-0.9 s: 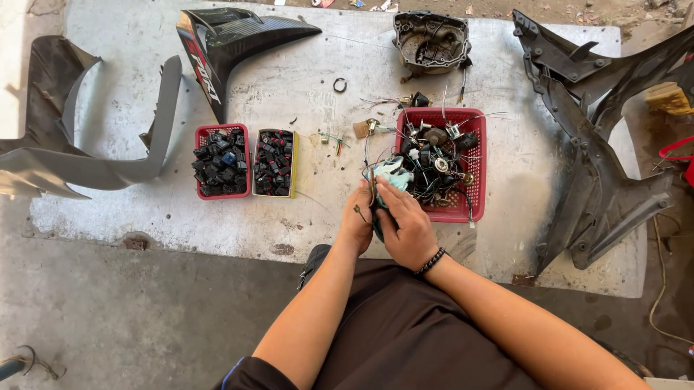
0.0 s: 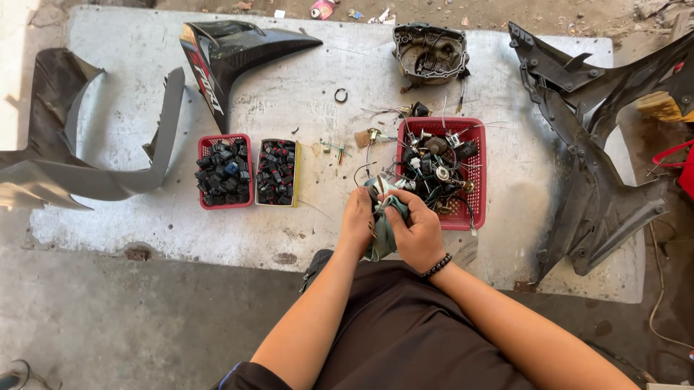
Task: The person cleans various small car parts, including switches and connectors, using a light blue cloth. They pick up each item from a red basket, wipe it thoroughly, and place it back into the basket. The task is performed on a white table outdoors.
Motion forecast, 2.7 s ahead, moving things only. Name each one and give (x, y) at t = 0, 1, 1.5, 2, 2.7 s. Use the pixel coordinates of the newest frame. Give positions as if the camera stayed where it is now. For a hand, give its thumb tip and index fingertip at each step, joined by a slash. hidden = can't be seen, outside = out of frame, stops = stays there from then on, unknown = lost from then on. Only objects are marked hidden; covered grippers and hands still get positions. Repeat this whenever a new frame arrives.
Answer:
light blue cloth: (385, 220) (381, 226) (372, 232) (373, 228) (375, 238)
small black part with wires: (374, 197) (369, 204) (363, 203) (359, 208) (368, 221)
left hand: (367, 185)/(379, 198) (363, 191)/(359, 205) (355, 189)/(357, 203) (349, 196)/(351, 211) (360, 200)/(375, 217)
right hand: (390, 207)/(389, 191) (387, 213)/(379, 213) (378, 223)/(370, 220) (382, 218)/(377, 220) (385, 215)/(382, 205)

